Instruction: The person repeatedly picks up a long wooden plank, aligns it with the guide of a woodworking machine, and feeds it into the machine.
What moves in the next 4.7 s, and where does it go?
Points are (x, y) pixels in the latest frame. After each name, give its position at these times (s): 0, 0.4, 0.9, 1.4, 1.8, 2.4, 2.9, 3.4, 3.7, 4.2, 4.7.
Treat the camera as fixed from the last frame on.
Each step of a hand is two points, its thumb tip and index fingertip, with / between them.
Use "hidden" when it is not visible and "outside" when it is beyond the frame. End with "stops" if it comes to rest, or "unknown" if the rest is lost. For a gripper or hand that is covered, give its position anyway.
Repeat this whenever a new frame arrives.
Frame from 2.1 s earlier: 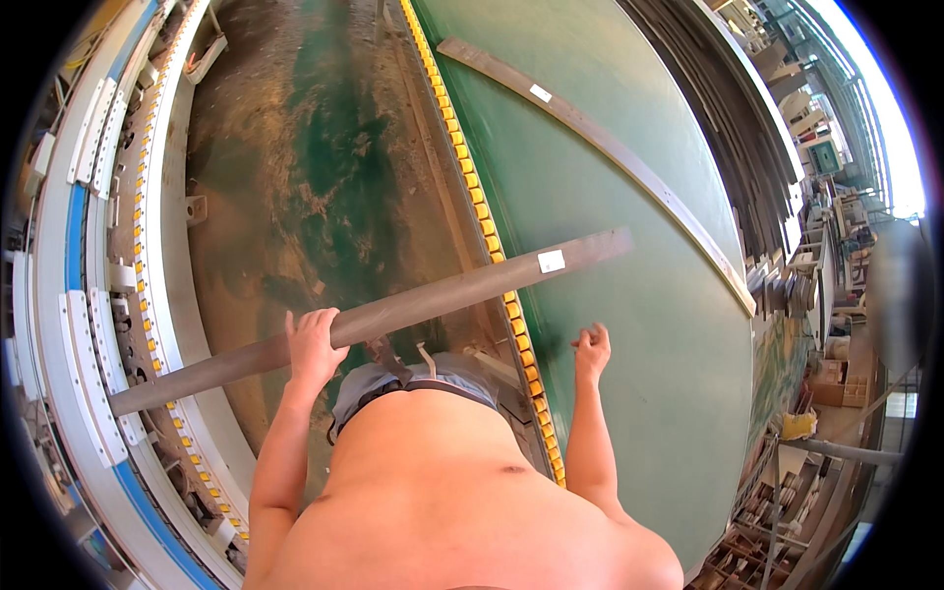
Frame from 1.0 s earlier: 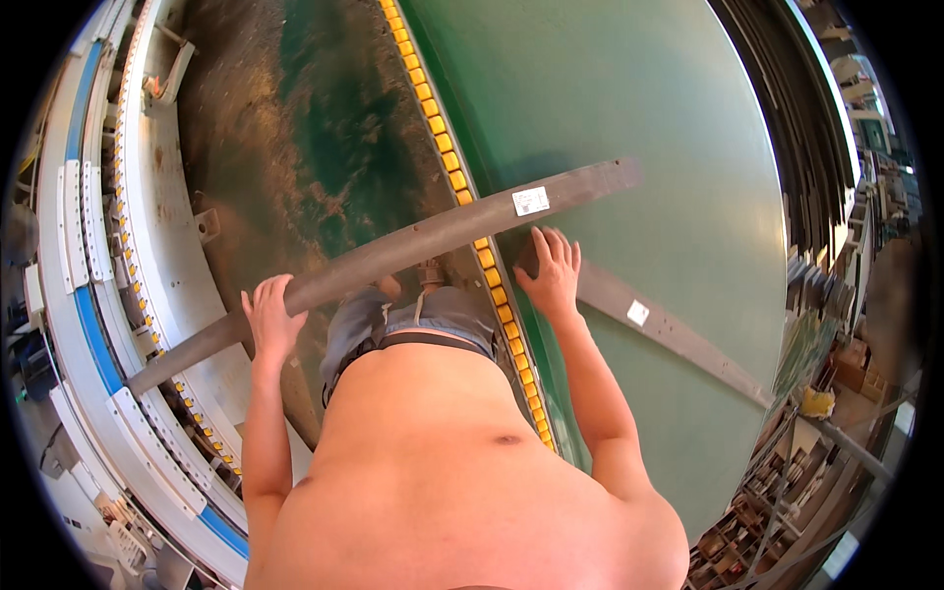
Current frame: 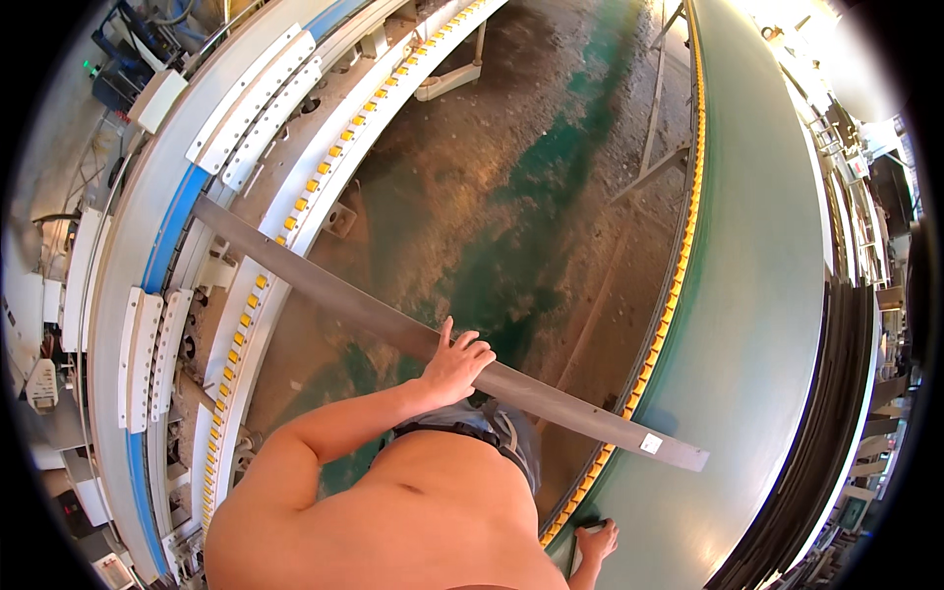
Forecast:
long dark wooden plank with white label: (428, 347) (461, 305) (537, 254) (533, 192) (537, 159) (595, 115) (670, 112) (700, 140) (700, 140) hidden hidden
long dark wooden plank with white label: (593, 568) (601, 518) (615, 493) (624, 476) (617, 482) (605, 492) (608, 493) (626, 449) (626, 449) (626, 449) (592, 522)
left hand: (471, 391)/(493, 359) (481, 346)/(503, 315) (492, 286)/(513, 257) (525, 233)/(542, 207) (550, 203)/(565, 179) (570, 149)/(581, 130) (564, 108)/(577, 91) (592, 125)/(598, 110) (537, 358)/(532, 343) outside/(512, 586) outside
right hand: (580, 534)/(609, 522) (615, 482)/(643, 471) (643, 442)/(668, 436) (647, 429)/(668, 428) (655, 421)/(672, 421) (651, 398)/(672, 400) (677, 304)/(695, 313) (585, 299)/(587, 302) (425, 485)/(422, 484) (395, 535)/(398, 540) (272, 494)/(273, 493)

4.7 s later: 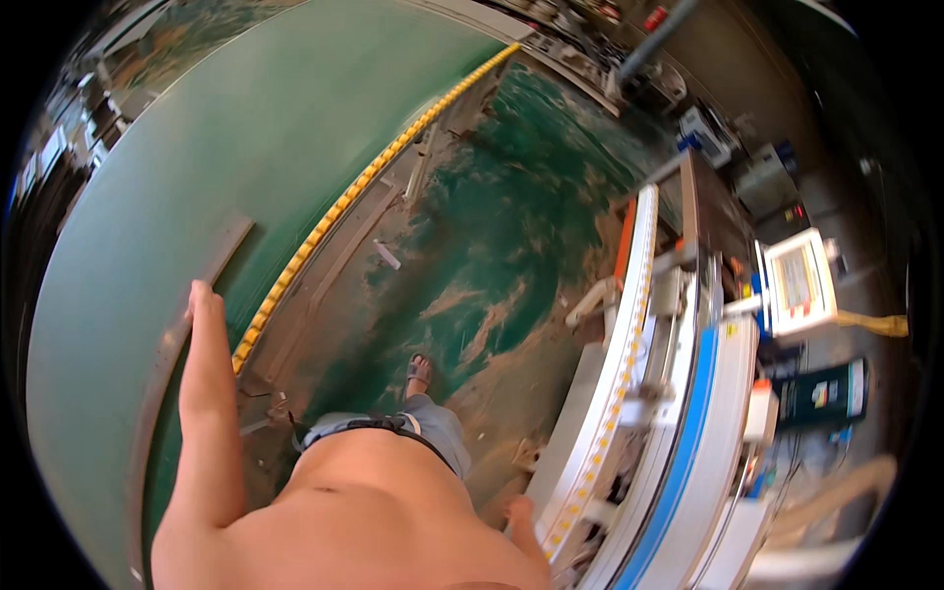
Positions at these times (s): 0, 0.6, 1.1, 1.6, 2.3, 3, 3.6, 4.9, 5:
long dark wooden plank with white label: (159, 376) (174, 405) (248, 402) (473, 306) (509, 305) (525, 304) (528, 300) (544, 284) (545, 291)
left hand: (201, 287)/(200, 310) (224, 230)/(215, 270) (350, 190)/(319, 220) (609, 191)/(604, 204) (681, 271)/(692, 276) (687, 315)/(676, 318) (690, 310)/(680, 311) (692, 329)/(682, 331) (692, 334)/(682, 337)
right hand: (510, 497)/(507, 501) (552, 263)/(551, 261) (490, 100)/(482, 103) (520, 152)/(520, 159) (608, 235)/(624, 264) (645, 254)/(662, 274) (695, 323)/(679, 327) (693, 345)/(677, 341) (694, 351)/(678, 346)

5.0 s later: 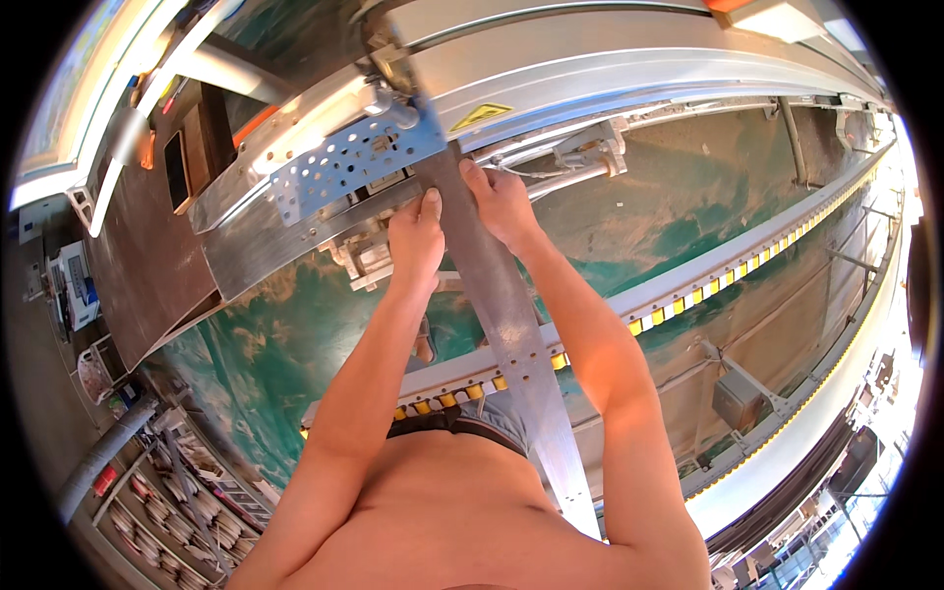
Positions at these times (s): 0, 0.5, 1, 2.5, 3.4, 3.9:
long dark wooden plank with white label: (524, 361) (589, 343) (624, 314) (750, 377) (787, 341) (801, 328)
left hand: (434, 193)/(448, 200) (501, 148)/(501, 156) (555, 86)/(551, 99) (744, 356)/(773, 352) (777, 333)/(800, 332) (795, 311)/(815, 311)
right hand: (467, 166)/(472, 195) (537, 125)/(533, 155) (727, 303)/(714, 297) (674, 468)/(681, 478) (724, 437)/(736, 442) (754, 413)/(763, 419)

